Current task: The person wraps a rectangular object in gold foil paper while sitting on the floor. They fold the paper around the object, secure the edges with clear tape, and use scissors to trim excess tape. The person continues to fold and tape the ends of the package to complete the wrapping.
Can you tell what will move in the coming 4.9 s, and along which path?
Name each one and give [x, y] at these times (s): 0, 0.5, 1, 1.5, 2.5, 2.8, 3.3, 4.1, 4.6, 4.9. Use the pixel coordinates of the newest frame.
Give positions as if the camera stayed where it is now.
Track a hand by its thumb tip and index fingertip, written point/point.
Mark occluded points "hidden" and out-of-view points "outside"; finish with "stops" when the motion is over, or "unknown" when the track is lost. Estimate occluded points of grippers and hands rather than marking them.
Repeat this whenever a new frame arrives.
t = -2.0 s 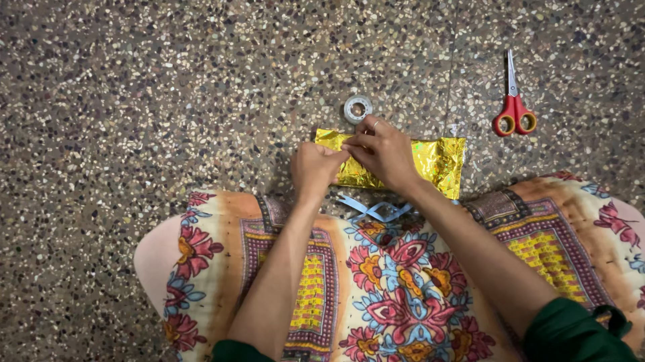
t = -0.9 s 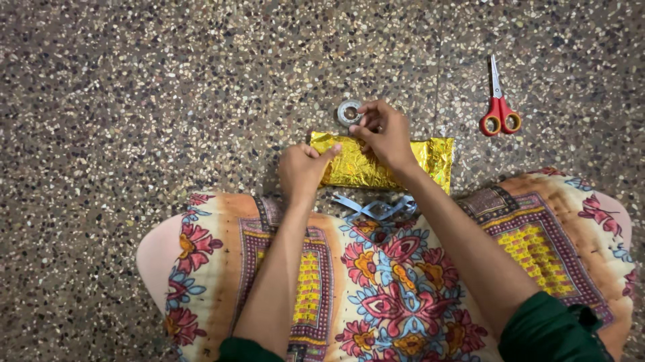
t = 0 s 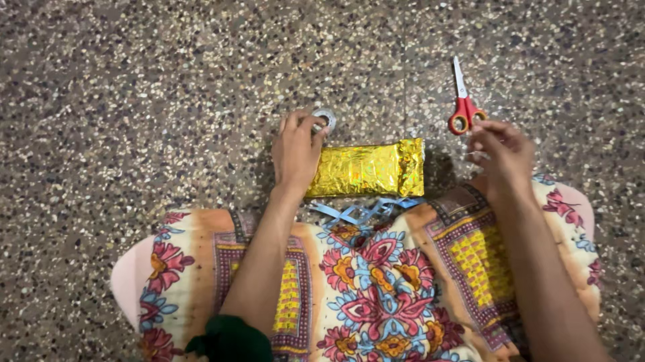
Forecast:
roll of clear tape: [322, 121] [325, 119] [376, 147] [381, 159] [383, 172] [376, 177] [383, 180] [373, 175] stops
red-handled scissors: [464, 102] [464, 102] [464, 102] [464, 102] [464, 102] [464, 102] [464, 102] [468, 102] [477, 171] [443, 189]
left hand: [326, 131]/[321, 125] [330, 134]/[324, 121] [377, 169]/[372, 157] [383, 177]/[380, 162] [392, 186]/[388, 179] [390, 187]/[381, 153] [392, 191]/[398, 167] [382, 182]/[381, 151] stops
right hand: [477, 132]/[479, 129] [468, 132]/[471, 126] [406, 158]/[400, 130] [401, 159]/[396, 152] [406, 163]/[399, 159] [406, 165]/[400, 163] [403, 165]/[397, 163] [462, 119]/[484, 117] [478, 199]/[465, 173] [461, 218]/[440, 192]

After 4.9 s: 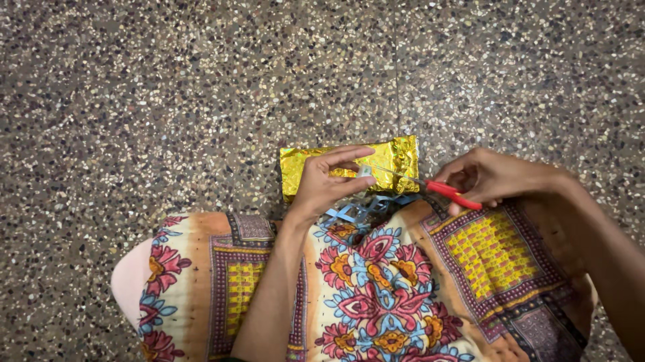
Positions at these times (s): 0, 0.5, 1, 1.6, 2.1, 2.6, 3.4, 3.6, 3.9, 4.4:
roll of clear tape: [364, 173] [368, 176] [368, 179] [328, 131] [319, 126] stops
red-handled scissors: [431, 185] [424, 180] [421, 179] [439, 114] [426, 104] stops
left hand: [372, 181]/[371, 151] [375, 186]/[376, 155] [377, 189]/[378, 157] [343, 139]/[327, 91] [344, 131]/[321, 76] [362, 162]/[350, 102] [343, 157]/[342, 168] [354, 163]/[356, 177] [356, 167]/[360, 175] [358, 165]/[359, 172]
right hand: [450, 212]/[430, 188] [440, 209]/[424, 185] [437, 202]/[424, 185] [451, 133]/[453, 123] [420, 117]/[420, 109] [384, 138]/[381, 134] [376, 156]/[364, 159] [376, 158]/[362, 160] [370, 160]/[361, 162] [364, 161]/[362, 160]

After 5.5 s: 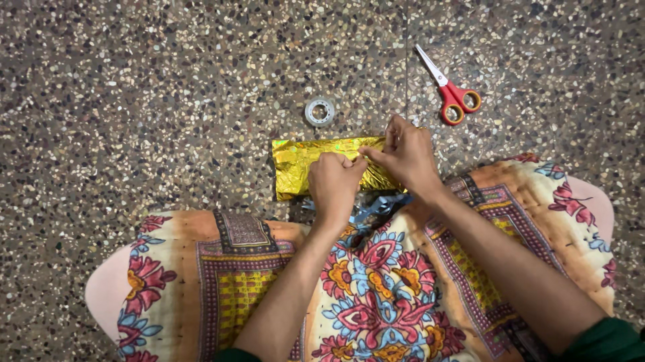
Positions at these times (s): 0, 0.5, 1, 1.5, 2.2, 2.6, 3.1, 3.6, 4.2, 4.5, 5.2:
roll of clear tape: [319, 113] [319, 113] [319, 113] [318, 109] [371, 116] [370, 117] [365, 118] [372, 164] stops
red-handled scissors: [447, 89] [447, 89] [447, 89] [447, 89] [447, 89] [447, 89] [447, 89] [447, 89] [447, 89] [447, 89] [447, 75]
left hand: [365, 159]/[356, 182] [362, 157]/[358, 178] [307, 126]/[311, 138] [324, 126]/[315, 109] [368, 135]/[368, 119] [367, 137]/[370, 121] [361, 135]/[360, 123] [383, 173]/[368, 169] [389, 179]/[392, 149] [387, 177]/[390, 148] [376, 173]/[375, 140]
right hand: [363, 149]/[390, 145] [360, 148]/[388, 142] [375, 126]/[388, 136] [383, 119]/[396, 130] [385, 127]/[385, 97] [386, 124]/[386, 116] [383, 130]/[385, 127] [399, 147]/[394, 144] [396, 153]/[389, 149] [417, 117]/[410, 117] [458, 90]/[467, 82]

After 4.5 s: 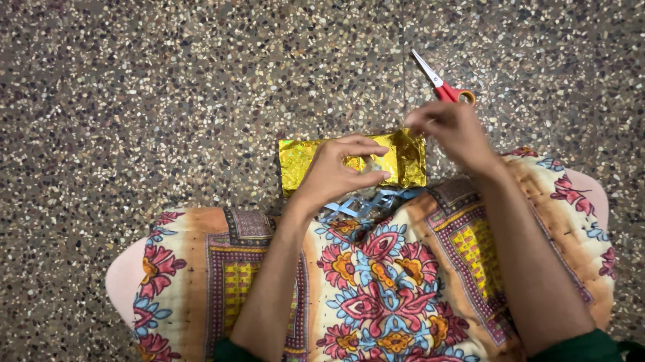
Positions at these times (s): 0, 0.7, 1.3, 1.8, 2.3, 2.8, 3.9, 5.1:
roll of clear tape: [370, 166] [367, 161] [362, 157] [366, 159] [374, 166] [375, 167] [331, 104] [323, 101]
red-handled scissors: [443, 89] [445, 82] [469, 97] [441, 174] [428, 176] [427, 176] [466, 89] [458, 97]
left hand: [387, 175]/[390, 149] [377, 171]/[375, 139] [373, 168]/[374, 136] [373, 170]/[374, 138] [383, 177]/[383, 143] [383, 179]/[383, 145] [354, 119]/[346, 78] [379, 146]/[380, 93]
right hand: [417, 121]/[411, 121] [458, 97]/[466, 90] [480, 124]/[475, 99] [454, 210]/[433, 164] [446, 199]/[427, 169] [446, 196]/[425, 163] [465, 114]/[488, 110] [411, 120]/[406, 122]

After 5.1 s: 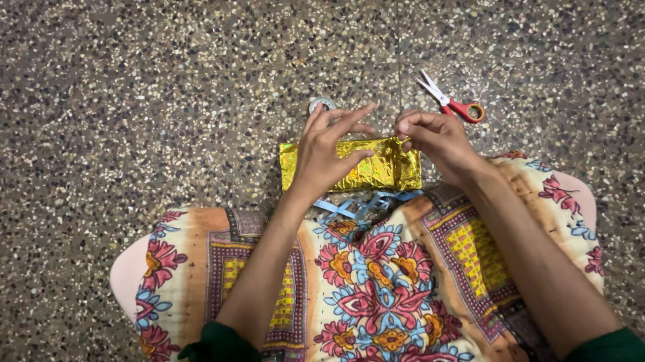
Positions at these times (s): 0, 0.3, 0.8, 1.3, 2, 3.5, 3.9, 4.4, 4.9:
left hand: [374, 153]/[374, 103] [377, 156]/[377, 107] [316, 141]/[323, 118] [310, 167]/[319, 158] [303, 164]/[320, 155] [329, 167]/[310, 158] [325, 183]/[304, 157] [325, 184]/[316, 144] [327, 180]/[326, 160]
right hand: [404, 129]/[399, 131] [401, 127]/[391, 127] [400, 128]/[398, 132] [345, 151]/[340, 154] [337, 159]/[333, 160] [332, 130]/[346, 131] [326, 163]/[339, 138] [429, 144]/[438, 136] [436, 138]/[443, 134]

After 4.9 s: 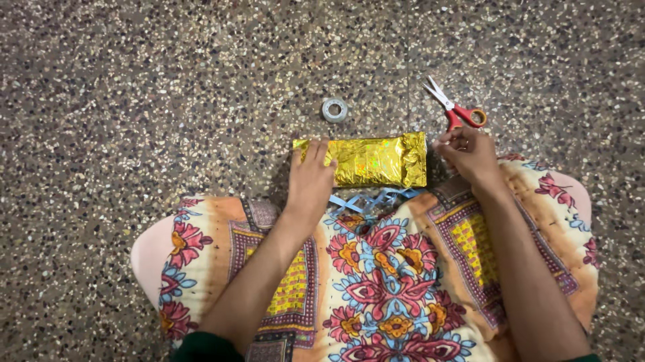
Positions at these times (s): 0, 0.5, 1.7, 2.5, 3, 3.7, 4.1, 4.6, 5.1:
gold foil-wrapped package: [360, 162] [360, 162] [371, 192] [374, 191] [375, 190] [380, 165] [380, 150] [377, 153] [374, 152]
left hand: [332, 180]/[332, 162] [363, 195]/[369, 132] [396, 192]/[340, 162] [392, 198]/[337, 172] [392, 198]/[343, 173] [371, 191]/[330, 152] [349, 158]/[340, 139] [360, 159]/[344, 139] [358, 159]/[344, 136]
right hand: [435, 144]/[441, 141] [443, 134]/[453, 129] [419, 174]/[426, 154] [390, 226]/[380, 179] [394, 184]/[389, 167] [412, 176]/[428, 155] [417, 162]/[429, 151] [391, 166]/[414, 151] [377, 173]/[384, 164]

